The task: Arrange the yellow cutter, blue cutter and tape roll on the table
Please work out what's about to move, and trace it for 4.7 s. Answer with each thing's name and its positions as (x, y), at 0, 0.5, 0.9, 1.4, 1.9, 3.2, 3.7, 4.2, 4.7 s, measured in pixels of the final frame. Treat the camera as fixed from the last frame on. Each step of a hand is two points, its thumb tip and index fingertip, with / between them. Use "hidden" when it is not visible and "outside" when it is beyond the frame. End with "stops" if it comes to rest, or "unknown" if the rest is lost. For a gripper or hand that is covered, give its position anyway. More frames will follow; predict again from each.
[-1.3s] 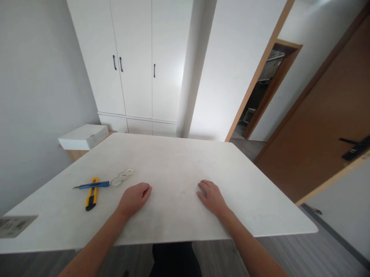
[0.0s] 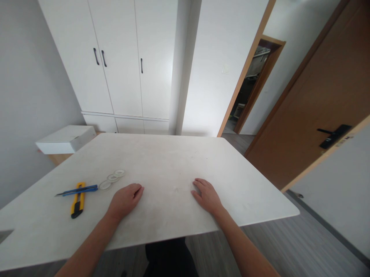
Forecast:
stack of clear tape rolls: (112, 179) (112, 179) (112, 179) (112, 179) (112, 179) (110, 179) (102, 183) (118, 178) (155, 174)
right hand: (193, 191)/(192, 183) (194, 191)/(192, 182) (194, 191)/(192, 182) (194, 191)/(192, 182) (193, 189)/(192, 183) (116, 181)/(107, 175) (105, 189)/(100, 181) (121, 180)/(117, 175) (158, 180)/(152, 172)

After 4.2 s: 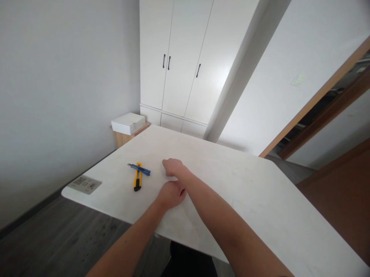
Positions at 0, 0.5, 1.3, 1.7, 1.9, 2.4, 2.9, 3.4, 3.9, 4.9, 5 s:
stack of clear tape rolls: (165, 169) (194, 177) (204, 194) (208, 193) (208, 193) (206, 194) (205, 194) (206, 195) (210, 198) (206, 198) (205, 197)
right hand: (168, 172)/(164, 167) (198, 185)/(192, 175) (208, 196)/(201, 190) (228, 223)/(226, 200) (228, 224)/(227, 203) (212, 199)/(201, 190) (208, 204)/(201, 188) (210, 201)/(203, 191) (232, 227)/(227, 201) (207, 211)/(202, 190) (207, 207)/(202, 193)

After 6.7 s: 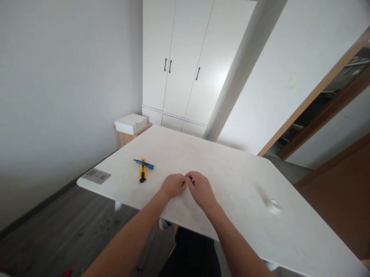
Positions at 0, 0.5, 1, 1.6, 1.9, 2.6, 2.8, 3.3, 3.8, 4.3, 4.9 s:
yellow cutter: (143, 171) (144, 166) (171, 164) (271, 220) (283, 222) stops
blue cutter: (145, 164) (145, 164) (145, 164) (145, 164) (145, 164) (156, 164) (185, 160) (269, 228) (281, 232) stops
right hand: (188, 178)/(184, 180) (145, 169)/(146, 170) (176, 170)/(171, 173) (282, 230)/(272, 218) (254, 206)/(247, 195) (162, 163)/(159, 162) (188, 164)/(185, 161) (277, 235)/(269, 226) (259, 222)/(253, 213) (205, 204)/(205, 193) (207, 204)/(205, 193)

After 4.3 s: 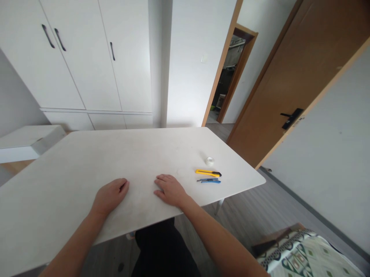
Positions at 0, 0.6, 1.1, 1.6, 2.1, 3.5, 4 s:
yellow cutter: (208, 173) (208, 173) (208, 173) (208, 173) (208, 173) (201, 173) (206, 161)
blue cutter: (209, 181) (209, 181) (209, 181) (209, 181) (209, 181) (203, 173) (208, 157)
right hand: (154, 193)/(153, 183) (156, 192)/(154, 182) (156, 193)/(154, 182) (156, 192)/(154, 182) (156, 192)/(154, 182) (208, 177)/(206, 174) (208, 165)/(209, 157)

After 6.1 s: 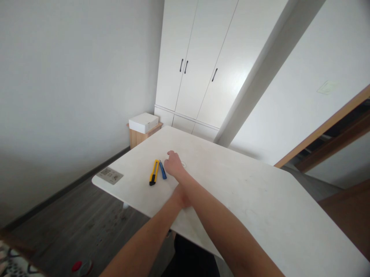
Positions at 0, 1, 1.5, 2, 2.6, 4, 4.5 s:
right hand: (167, 161)/(166, 155) (244, 211)/(241, 208) stops

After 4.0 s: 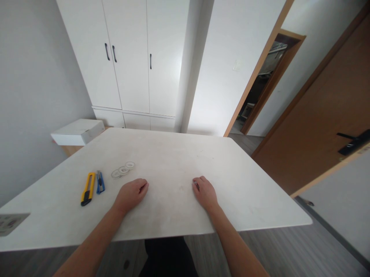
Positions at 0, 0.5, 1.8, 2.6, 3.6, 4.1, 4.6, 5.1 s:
stack of clear tape rolls: (123, 169) (123, 169) (122, 170) (111, 172) (110, 174) (112, 175) (114, 174) (165, 183)
right hand: (195, 183)/(193, 182) (195, 183)/(193, 182) (134, 170)/(126, 162) (118, 175)/(111, 169) (119, 180)/(111, 172) (121, 179)/(113, 174) (123, 176)/(116, 171) (172, 185)/(166, 181)

